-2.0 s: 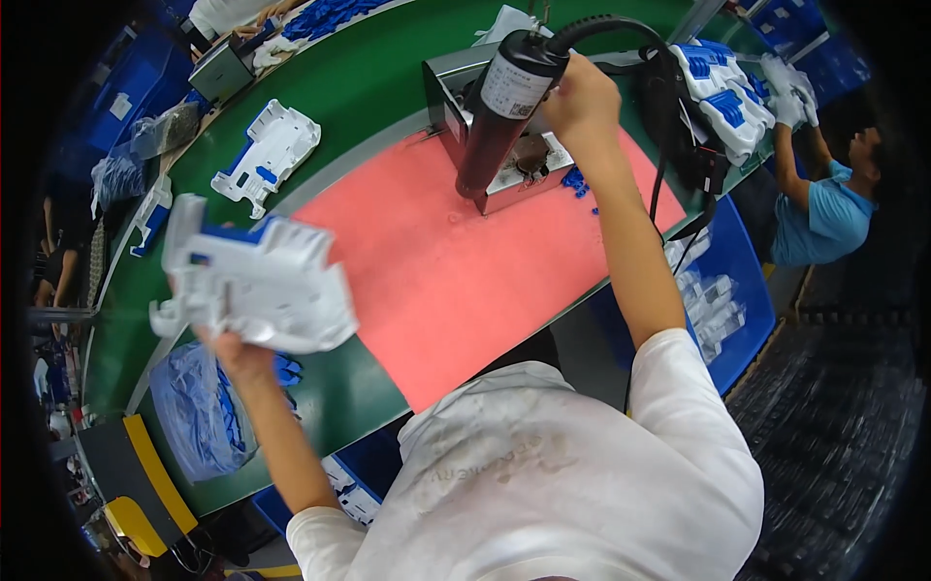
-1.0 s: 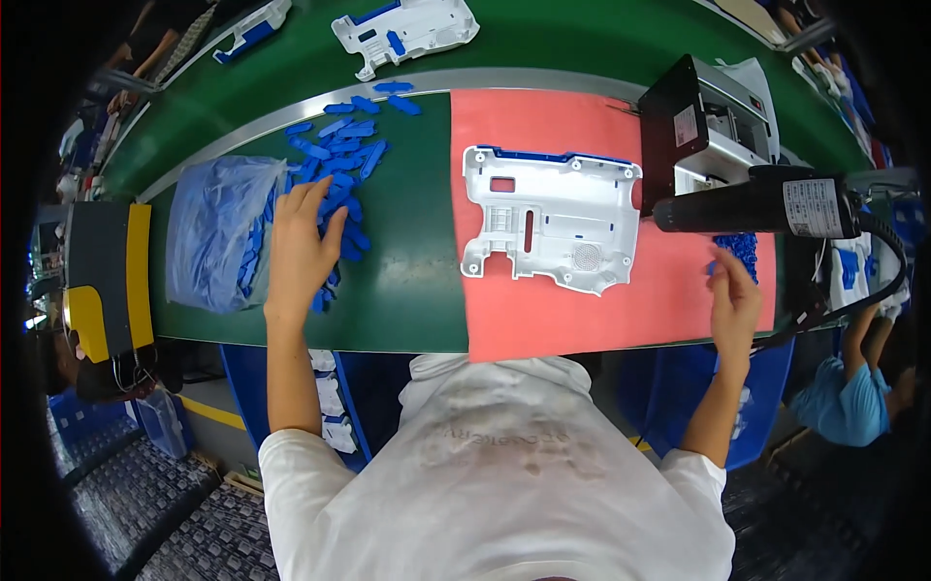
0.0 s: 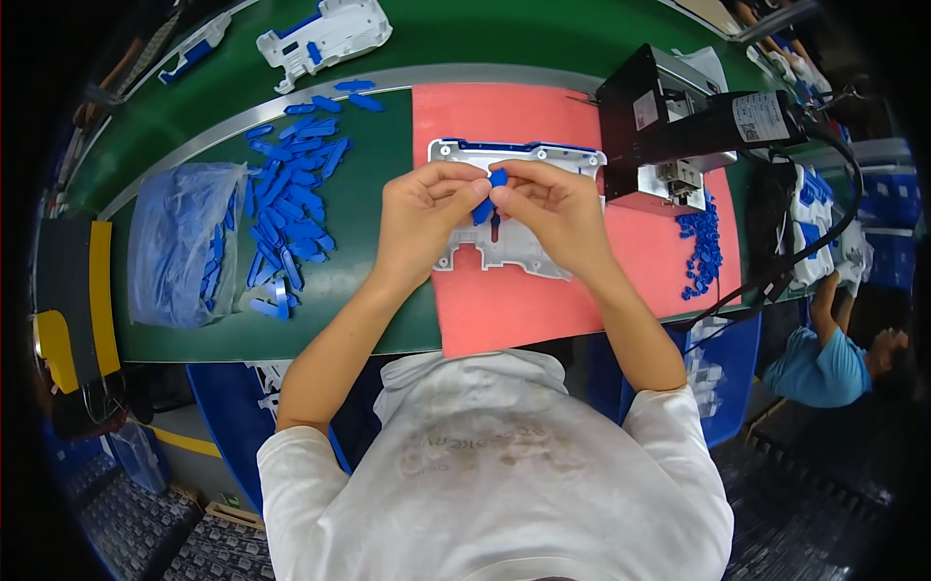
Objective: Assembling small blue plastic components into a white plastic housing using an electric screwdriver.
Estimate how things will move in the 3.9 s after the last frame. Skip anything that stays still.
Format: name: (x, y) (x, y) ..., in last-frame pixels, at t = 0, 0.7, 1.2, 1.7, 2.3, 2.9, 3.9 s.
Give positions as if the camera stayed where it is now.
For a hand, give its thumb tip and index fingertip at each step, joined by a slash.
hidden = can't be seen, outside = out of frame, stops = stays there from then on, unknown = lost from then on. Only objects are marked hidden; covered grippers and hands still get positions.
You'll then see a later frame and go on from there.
white plastic housing with blue trim: (515, 206) (512, 205) (524, 183) (533, 175) (518, 181) (522, 184) (535, 175)
black electric screwdriver: (716, 126) (716, 126) (810, 251) (780, 207) (661, 130) (650, 137) (791, 203)
flat blue plastic strip: (483, 208) (495, 221) (497, 211) (508, 201) (520, 203) (520, 207) (508, 205)
left hand: (482, 188)/(484, 180) (470, 269)/(493, 231) (474, 248)/(499, 216) (492, 239)/(507, 206) (502, 243)/(516, 209) (505, 244)/(514, 215) (498, 238)/(508, 208)
right hand: (495, 200)/(489, 174) (590, 199)/(619, 185) (777, 190)/(816, 194) (726, 171)/(775, 154) (547, 118)/(621, 77) (537, 127)/(591, 85) (731, 171)/(790, 159)

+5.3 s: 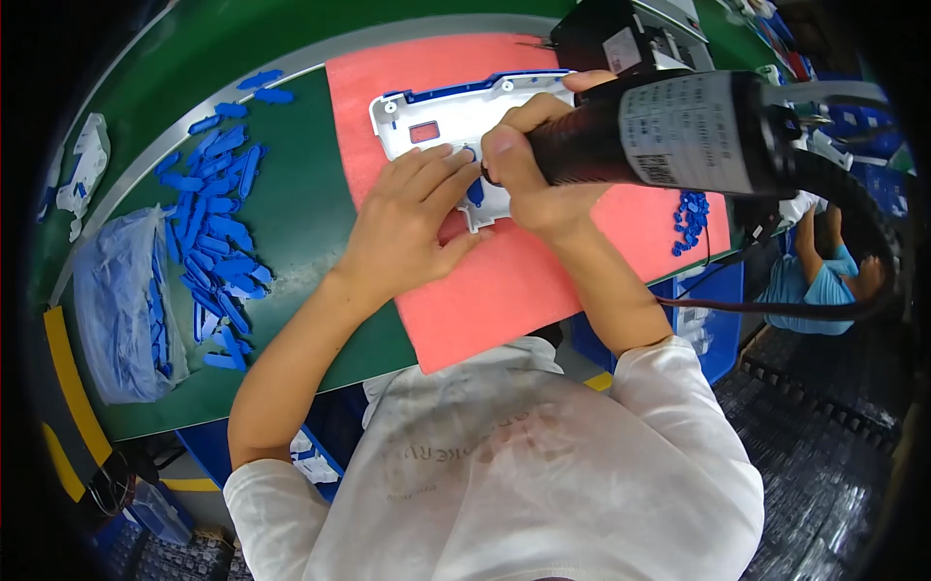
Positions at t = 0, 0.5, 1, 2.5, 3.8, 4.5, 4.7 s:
white plastic housing with blue trim: (468, 145) (495, 141) (484, 144) (493, 142) (480, 147) (481, 141) (488, 119)
black electric screwdriver: (647, 134) (833, 205) (784, 168) (845, 232) (617, 174) (738, 239) (847, 350)
flat blue plastic strip: (474, 186) (476, 189) (480, 188) (473, 186) (469, 173) (469, 180) (381, 108)
left hand: (476, 234)/(478, 172) (472, 227)/(475, 176) (468, 231)/(477, 152) (469, 230)/(468, 182) (469, 235)/(477, 197) (465, 228)/(462, 194) (447, 193)/(421, 156)
right hand: (488, 133)/(559, 77) (765, 131)/(812, 133) (626, 110)/(722, 58) (791, 148)/(783, 159) (493, 160)/(558, 92) (554, 177)/(576, 170) (785, 278)/(837, 218)

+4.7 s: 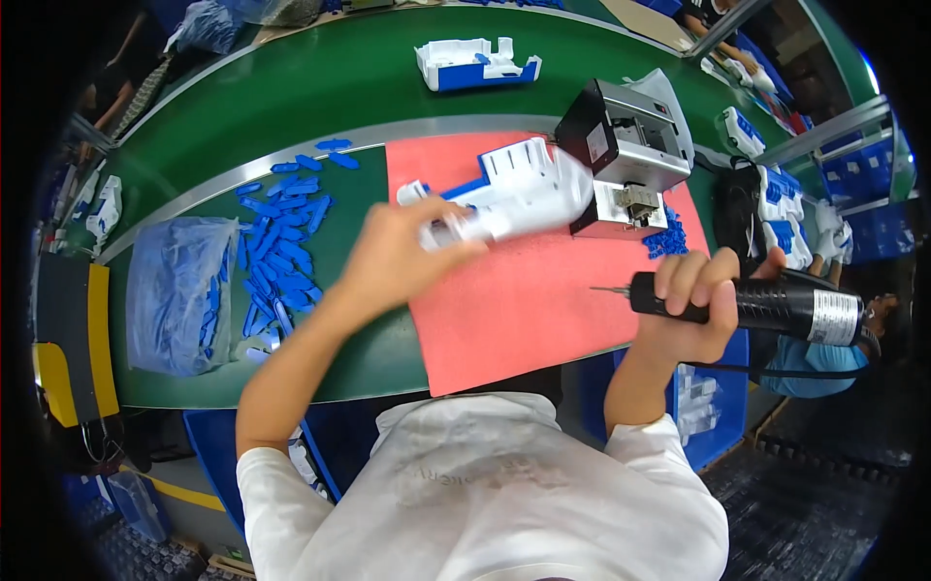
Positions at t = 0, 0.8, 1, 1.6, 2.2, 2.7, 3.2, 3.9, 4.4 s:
white plastic housing with blue trim: (502, 196) (301, 78) (274, 92) (170, 142) stops
black electric screwdriver: (749, 302) (722, 220) (743, 227) (712, 192) stops
flat blue plastic strip: (428, 182) (295, 62) (272, 81) (223, 132) stops
left hand: (468, 247)/(453, 220) (299, 111)/(281, 101) (253, 133)/(251, 116) (487, 257)/(491, 236) (489, 258)/(488, 243) (493, 257)/(493, 243) (488, 260)/(489, 244) (471, 262)/(472, 244) (491, 248)/(491, 232)
right hand: (718, 288)/(770, 234) (639, 249)/(665, 230) (656, 250)/(681, 231) (581, 242)/(595, 239) (572, 183)/(580, 184) (638, 128)/(644, 128) (279, 383)/(243, 335) (292, 439)/(194, 375) (330, 258)/(347, 228)

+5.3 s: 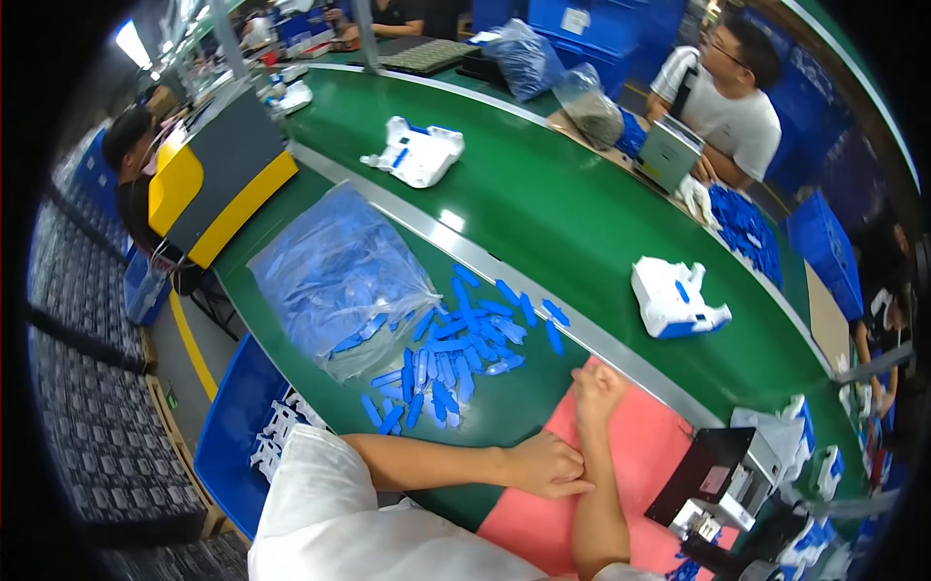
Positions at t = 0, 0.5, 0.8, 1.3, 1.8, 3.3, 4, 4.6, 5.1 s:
white plastic housing with blue trim: (797, 431) (797, 431) (797, 431) (784, 412) (753, 310) (591, 477) stops
flat blue plastic strip: hidden hidden hidden hidden hidden (505, 461) (541, 465) (568, 490) (568, 486)
left hand: (588, 488)/(553, 478) (578, 471)/(547, 465) (593, 433)/(585, 430) (775, 380)/(768, 364) (730, 266)/(722, 229) (506, 465)/(510, 456) (528, 480)/(534, 465) (535, 517)/(563, 498) (532, 504)/(563, 498)
right hand: (583, 368)/(601, 392) (572, 341)/(587, 366) (582, 382)/(587, 406) (587, 378)/(599, 356) (634, 370)/(654, 371) (674, 545)/(681, 537) (579, 484)/(575, 462) (575, 479)/(579, 468) (704, 562)/outside

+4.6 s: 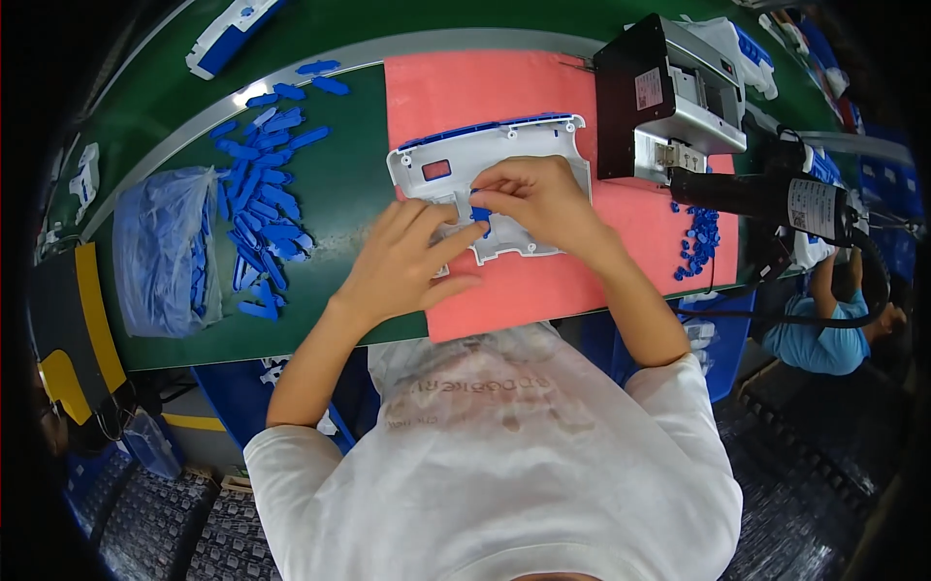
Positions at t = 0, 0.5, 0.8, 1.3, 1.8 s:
black electric screwdriver: (768, 200) (768, 200) (810, 266) (792, 205) (637, 106)
white plastic housing with blue trim: (492, 186) (496, 186) (492, 180) (516, 148) (513, 154)
flat blue plastic strip: (480, 216) (481, 212) (471, 206) (494, 174) (511, 173)
left hand: (469, 272)/(477, 229) (460, 259)/(483, 228) (448, 251)/(476, 220) (468, 215)/(499, 188) (494, 220)/(511, 190)
right hand: (480, 199)/(477, 185) (718, 224)/(786, 247) (765, 203)/(800, 205) (734, 165)/(777, 149) (545, 82)/(635, 36)

